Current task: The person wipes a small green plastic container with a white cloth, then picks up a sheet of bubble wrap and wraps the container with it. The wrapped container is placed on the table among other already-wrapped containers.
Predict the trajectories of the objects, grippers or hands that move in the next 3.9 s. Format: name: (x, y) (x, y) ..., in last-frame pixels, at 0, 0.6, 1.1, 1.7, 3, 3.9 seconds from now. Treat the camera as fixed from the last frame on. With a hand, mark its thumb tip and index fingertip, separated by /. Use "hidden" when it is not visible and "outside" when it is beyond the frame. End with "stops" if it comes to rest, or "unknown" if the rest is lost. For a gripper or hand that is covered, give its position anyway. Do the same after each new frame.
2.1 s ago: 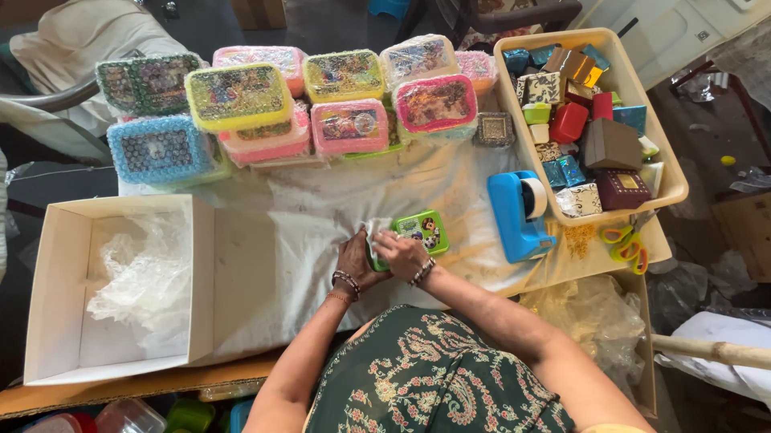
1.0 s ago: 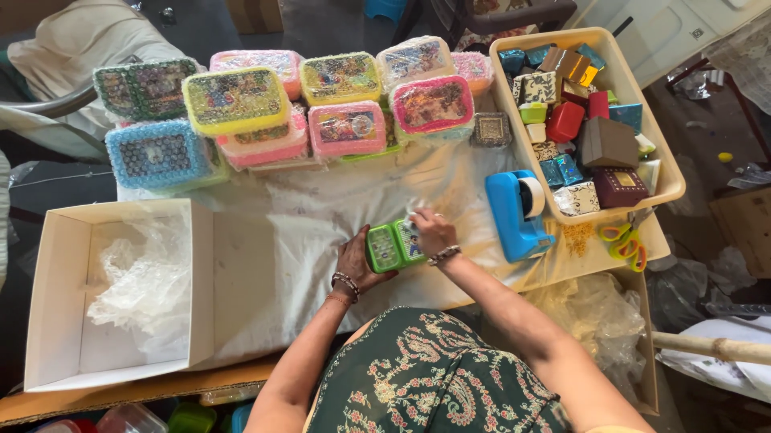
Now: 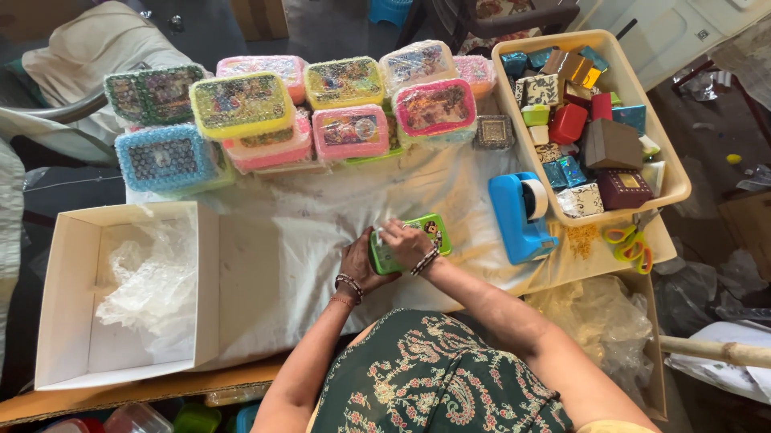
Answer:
white wiping cloth: (383, 232) (437, 231) (384, 225) (383, 229) (388, 222) (414, 214)
right hand: (390, 242)/(382, 232) (442, 250)/(431, 245) (388, 238)/(380, 229) (387, 249)/(379, 241) (390, 241)/(384, 229) (417, 231)/(410, 223)

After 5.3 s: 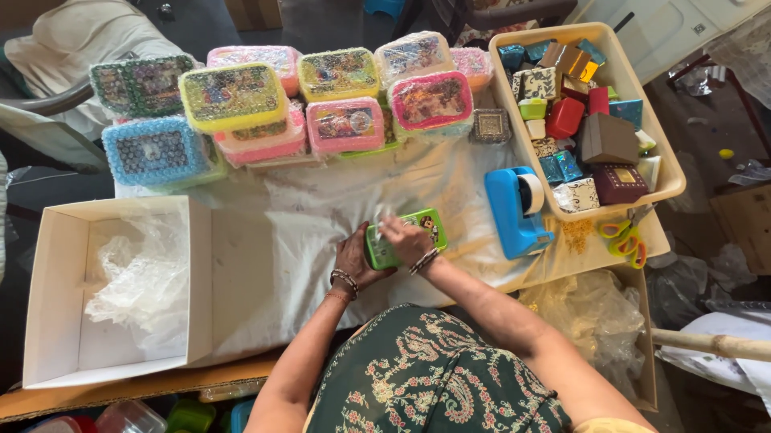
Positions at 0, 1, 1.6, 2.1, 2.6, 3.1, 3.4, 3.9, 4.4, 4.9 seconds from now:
small green plastic container: (406, 238) (400, 207) (401, 205) (397, 206) (398, 207) (392, 209) (391, 212) (396, 211) stops
white wiping cloth: (385, 219) (394, 196) (392, 188) (422, 188) (405, 201) (416, 193) (416, 194) (400, 198) (403, 178) (416, 202)
left hand: (394, 272)/(365, 223) (388, 237)/(364, 185) (390, 235)/(367, 187) (389, 238)/(366, 188) (388, 239)/(363, 190) (383, 239)/(359, 191) (383, 242)/(359, 193) stops
right hand: (389, 235)/(382, 225) (395, 219)/(385, 210) (393, 209)/(382, 199) (428, 201)/(417, 194) (418, 221)/(405, 216) (433, 210)/(417, 204) (429, 211)/(415, 206) (409, 219)/(398, 216) (411, 193)/(400, 188) (429, 221)/(417, 218)

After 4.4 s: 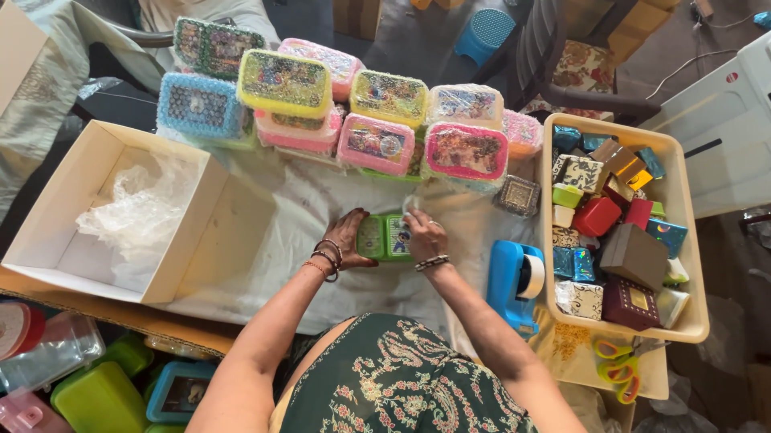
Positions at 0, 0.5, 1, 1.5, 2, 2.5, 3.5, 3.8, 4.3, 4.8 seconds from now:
white wiping cloth: (412, 209) (413, 236) (399, 216) (421, 228) (376, 222) (375, 228) (420, 219) (397, 225) (420, 213) (411, 237)
right hand: (414, 226)/(406, 218) (420, 259)/(409, 251) (397, 234)/(390, 222) (429, 246)/(418, 237) (374, 240)/(362, 220) (376, 252)/(364, 237) (427, 236)/(418, 221) (398, 243)/(387, 227) (429, 232)/(416, 215) (420, 258)/(406, 246)

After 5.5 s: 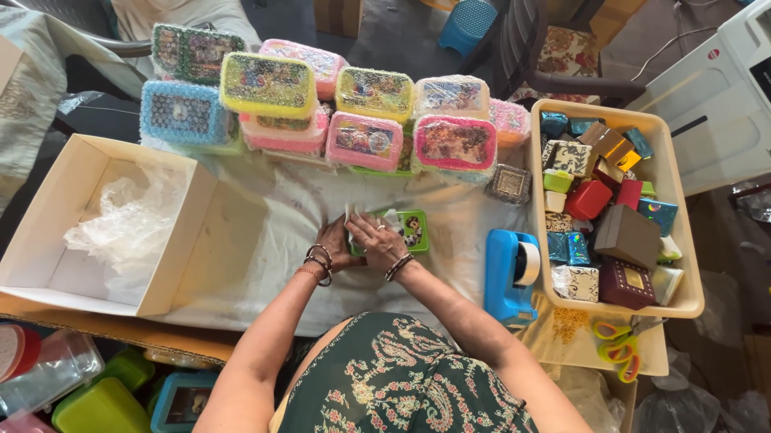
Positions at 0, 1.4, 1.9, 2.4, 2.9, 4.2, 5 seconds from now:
small green plastic container: (389, 233) (388, 231) (385, 234) (388, 233) (386, 234) (393, 248) (395, 246)
white wiping cloth: (365, 219) (352, 225) (414, 229) (387, 224) (419, 227) (432, 240) (425, 231)
left hand: (368, 264)/(353, 211) (364, 262)/(353, 208) (368, 264)/(354, 210) (369, 263)/(354, 209) (368, 263)/(355, 209) (386, 261)/(367, 223) (385, 263)/(377, 236)
right hand: (357, 240)/(348, 222) (361, 252)/(347, 236) (419, 247)/(411, 230) (383, 245)/(374, 226) (416, 250)/(413, 231) (440, 237)/(438, 224) (431, 233)/(428, 216)

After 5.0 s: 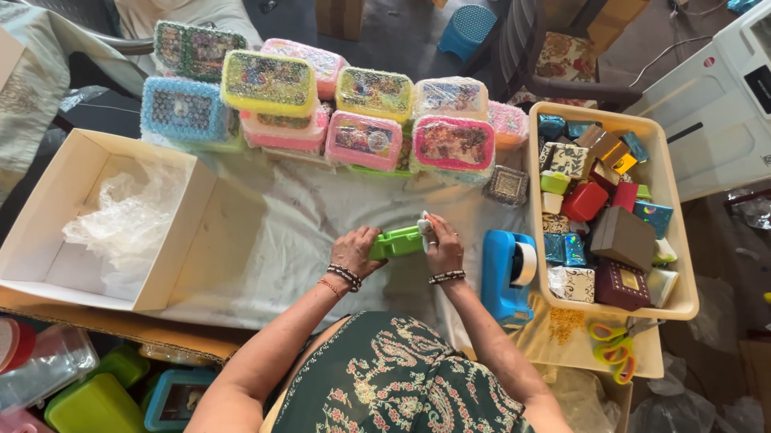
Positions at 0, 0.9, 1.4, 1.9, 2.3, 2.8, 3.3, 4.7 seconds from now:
small green plastic container: (395, 243) (395, 240) (399, 229) (402, 233) (398, 243) (395, 247) (377, 255) (406, 237)
white wiping cloth: (425, 229) (424, 227) (435, 238) (423, 225) (408, 212) (404, 222) (374, 232) (389, 238)
left hand: (385, 261)/(378, 233) (385, 259)/(378, 231) (386, 257)/(373, 228) (412, 260)/(392, 212) (408, 264)/(397, 230) (402, 273)/(394, 230) (386, 272)/(367, 240) (386, 267)/(377, 224)
right hand: (432, 231)/(428, 214) (431, 233)/(426, 214) (440, 227)/(434, 222) (431, 228)/(429, 214) (404, 234)/(399, 220) (418, 223)/(412, 215) (386, 246)/(377, 231) (392, 264)/(385, 255)

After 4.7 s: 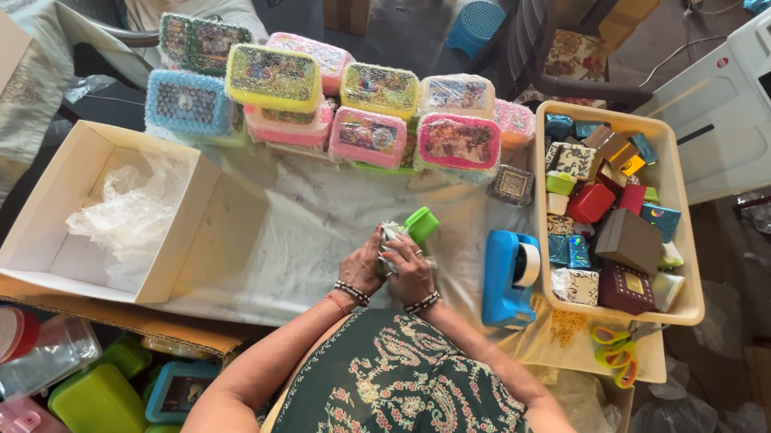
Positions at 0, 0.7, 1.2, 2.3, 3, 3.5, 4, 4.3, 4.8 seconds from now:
small green plastic container: (407, 237) (398, 237) (401, 241) (384, 240) (377, 241) (364, 241) (384, 242) (394, 246) (387, 252)
white wiping cloth: (390, 238) (420, 222) (431, 221) (403, 219) (392, 217) (428, 234) (423, 233) (386, 230) (408, 223)
left hand: (387, 266)/(378, 223) (388, 263)/(380, 230) (388, 263)/(384, 235) (395, 256)/(380, 220) (387, 259)/(372, 227) (406, 268)/(397, 218) (370, 272)/(355, 214) (375, 273)/(362, 229) (382, 287)/(364, 231)
right hand: (392, 264)/(386, 254) (410, 247)/(410, 235) (428, 239)/(426, 225) (398, 241)/(400, 232) (405, 229)/(401, 222) (447, 225)/(446, 224) (437, 225)/(442, 220) (370, 268)/(367, 244) (401, 227)/(403, 208)

